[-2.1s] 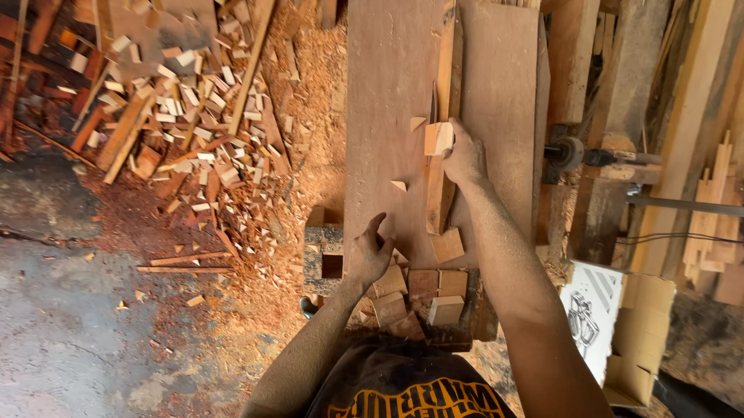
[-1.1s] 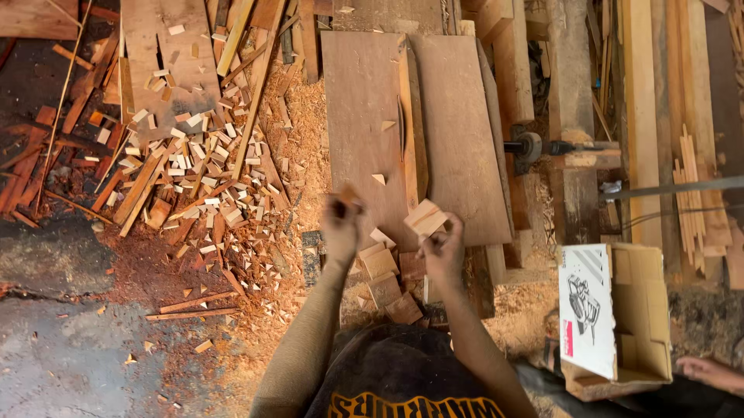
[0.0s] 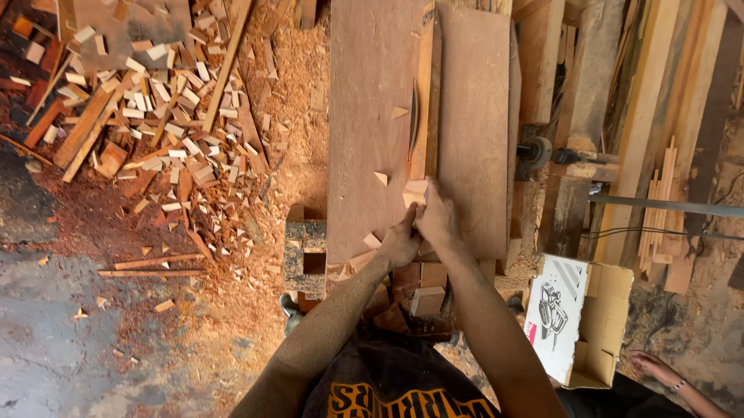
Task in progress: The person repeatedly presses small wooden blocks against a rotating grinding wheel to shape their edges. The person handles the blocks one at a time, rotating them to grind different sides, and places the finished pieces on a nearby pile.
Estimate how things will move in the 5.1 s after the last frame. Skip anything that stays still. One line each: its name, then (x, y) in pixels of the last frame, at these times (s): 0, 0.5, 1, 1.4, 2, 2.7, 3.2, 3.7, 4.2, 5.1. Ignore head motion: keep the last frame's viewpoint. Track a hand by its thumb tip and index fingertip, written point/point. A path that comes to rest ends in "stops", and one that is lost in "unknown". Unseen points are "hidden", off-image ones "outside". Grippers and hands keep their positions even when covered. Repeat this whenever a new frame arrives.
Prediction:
pale wooden block: (416, 193) (420, 150) (426, 155) (411, 227) (421, 219) (420, 151) (421, 138) (406, 227) hidden hidden
small triangular wood offcut: (381, 178) (381, 178) (381, 178) (381, 178) (381, 178) (381, 178) (381, 178) (381, 178) (381, 178) (345, 190)
small triangular wood offcut: (400, 113) (400, 113) (400, 113) (400, 113) (400, 113) (400, 113) (400, 113) (400, 113) (385, 116) (351, 191)
small triangular wood offcut: hidden hidden hidden (399, 124) (399, 124) (399, 124) (399, 124) (399, 124) (386, 131) (342, 190)
left hand: (420, 235)/(410, 202) (416, 209)/(412, 173) (387, 242)/(382, 224) (402, 222)/(408, 220) (395, 224)/(391, 211) (422, 195)/(417, 160) (395, 244)/(395, 231) (390, 217)/(396, 215) (371, 116)/(369, 116) (322, 201)/(329, 203)
right hand: (421, 207)/(432, 177) (422, 160)/(434, 126) (428, 165)/(436, 133) (415, 255)/(425, 245) (424, 230)/(430, 199) (425, 163)/(437, 132) (421, 156)/(434, 120) (422, 250)/(433, 211) (464, 290)/(472, 274) (461, 305)/(468, 288)

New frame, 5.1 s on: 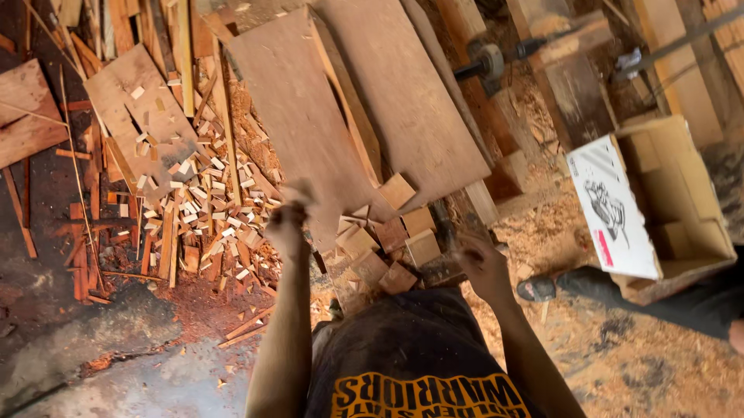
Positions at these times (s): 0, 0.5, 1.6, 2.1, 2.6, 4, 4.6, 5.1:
wooden block with orange face: (371, 267) (371, 267) (374, 242) (389, 219) (379, 205) (361, 131) (380, 186) (402, 203)
left hand: (291, 209)/(297, 209) (363, 271)/(348, 258) (365, 248)/(370, 242) (364, 235)/(370, 222) (372, 219)/(376, 216) (374, 197)/(351, 178) (368, 223)/(361, 216) (300, 215)/(299, 214)
right hand: (456, 251)/(458, 233) (616, 241)/(609, 239) (385, 259)/(382, 214) (410, 223)/(380, 225) (390, 229)/(399, 182) (371, 140)/(367, 105) (385, 204)/(377, 170) (404, 230)/(426, 198)

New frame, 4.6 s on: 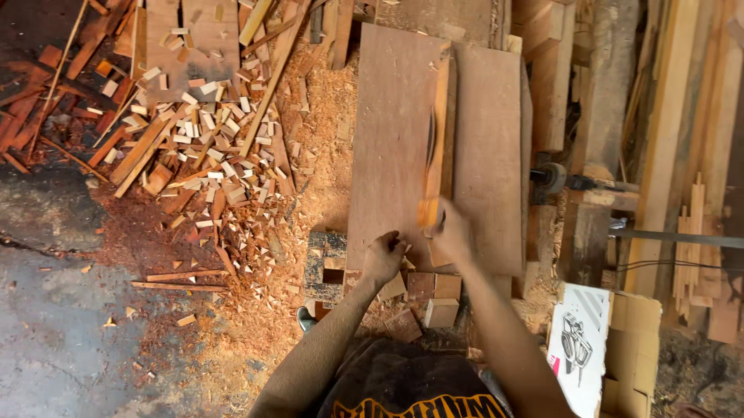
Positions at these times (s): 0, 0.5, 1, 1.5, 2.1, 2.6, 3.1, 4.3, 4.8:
wooden block with orange face: (429, 212) (447, 238) (419, 255) (427, 225) (433, 186) (436, 161) (432, 223) (430, 248) (416, 249)
left hand: (402, 239)/(395, 230) (361, 207)/(357, 205) (414, 250)/(418, 240) (414, 255)/(418, 235) (432, 229)/(417, 194) (411, 234)/(397, 209) (396, 250)/(392, 241) (343, 207)/(358, 210) (405, 240)/(412, 237)
right hand: (427, 230)/(434, 198) (439, 262)/(469, 243) (430, 273)/(435, 229) (428, 243)/(433, 206) (440, 201)/(448, 168) (445, 172)/(451, 142) (435, 235)/(444, 205) (424, 270)/(452, 246) (420, 265)/(426, 228)

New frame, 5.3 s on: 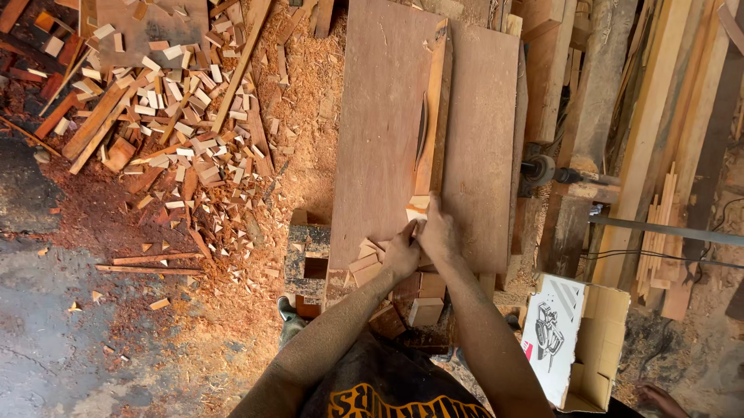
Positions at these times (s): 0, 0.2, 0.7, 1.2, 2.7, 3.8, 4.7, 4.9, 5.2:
wooden block with orange face: (418, 209) (424, 194) (431, 160) (430, 213) (426, 176) hidden (453, 310) (553, 350) (604, 364)
left hand: (415, 241)/(414, 218) (420, 231)/(421, 203) (412, 237)/(409, 216) (403, 246)/(405, 242) (419, 225)/(417, 190) (374, 138)/(372, 139) (397, 264)/(389, 248) (387, 263)/(394, 243) (369, 241)/(369, 231)
right hand: (421, 221)/(436, 191) (425, 208)/(440, 178) (433, 170)/(447, 142) (427, 222)/(443, 196) (429, 185)/(443, 153) (434, 286)/(447, 261) (454, 312)/(461, 296) (573, 350)/(570, 344) (533, 339)/(534, 337)

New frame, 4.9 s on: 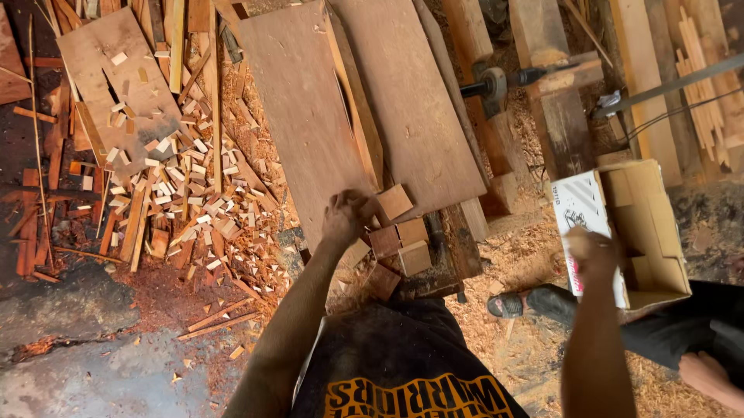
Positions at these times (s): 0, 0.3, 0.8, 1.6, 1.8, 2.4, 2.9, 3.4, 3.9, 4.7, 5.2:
wooden block with orange face: (580, 243) (641, 234) hidden hidden hidden hidden hidden hidden hidden hidden hidden
light tan square wooden block: (415, 258) (415, 258) (421, 254) (401, 264) (387, 266) (370, 239) (363, 176) (354, 137) (354, 124) (393, 222) (366, 230)
left hand: (368, 220)/(367, 200) (347, 208)/(343, 200) (271, 240)/(277, 236) (382, 255)/(398, 258) (363, 255)/(385, 248) (372, 238)/(382, 231) (380, 215)/(368, 190) (378, 180)/(357, 156) (358, 232)/(349, 219) (376, 235)/(371, 238) (368, 226)/(372, 213)
right hand: (600, 233)/(598, 229) (552, 239)/(556, 238) (411, 265)/(434, 238) (400, 283)/(409, 237) (391, 283)/(382, 238) (388, 260)/(385, 210) (380, 189)/(378, 152) (368, 146)/(365, 109) (368, 131)/(362, 104) (394, 235)/(420, 203) (379, 252)/(387, 230)

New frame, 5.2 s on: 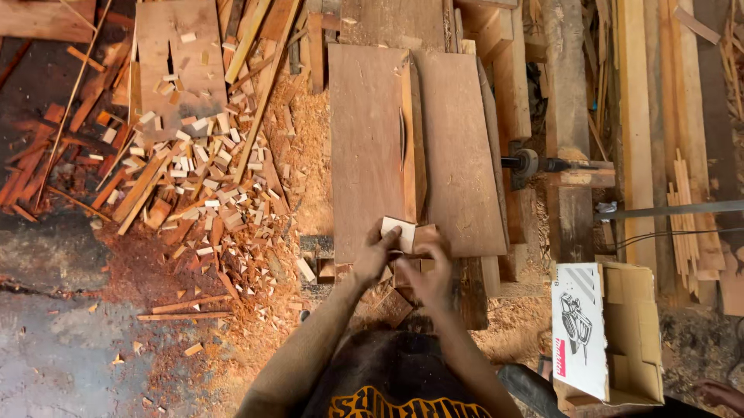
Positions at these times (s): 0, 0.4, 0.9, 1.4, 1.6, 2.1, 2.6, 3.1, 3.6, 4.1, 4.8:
light tan square wooden block: (399, 235) (401, 255) (404, 216) (409, 173) (408, 160) (411, 161) (420, 245) (429, 249) (407, 245) (407, 209) (403, 151)
left hand: (396, 235)/(399, 226) (403, 251)/(408, 238) (401, 256)/(396, 230) (412, 213)/(395, 185) (400, 206)/(382, 188) (376, 251)/(372, 239) (413, 252)/(404, 247) (387, 232)/(389, 233) (398, 239)/(400, 243) (409, 247)/(404, 219) (405, 233)/(402, 220)
right hand: (402, 259)/(416, 240) (410, 269)/(404, 227) (410, 229)/(413, 197) (415, 182)/(418, 153) (416, 171)/(420, 143) (412, 166)/(414, 143) (422, 264)/(434, 228) (426, 262)/(450, 240) (414, 259)/(415, 221) (413, 221)/(421, 192) (406, 159)/(415, 133)

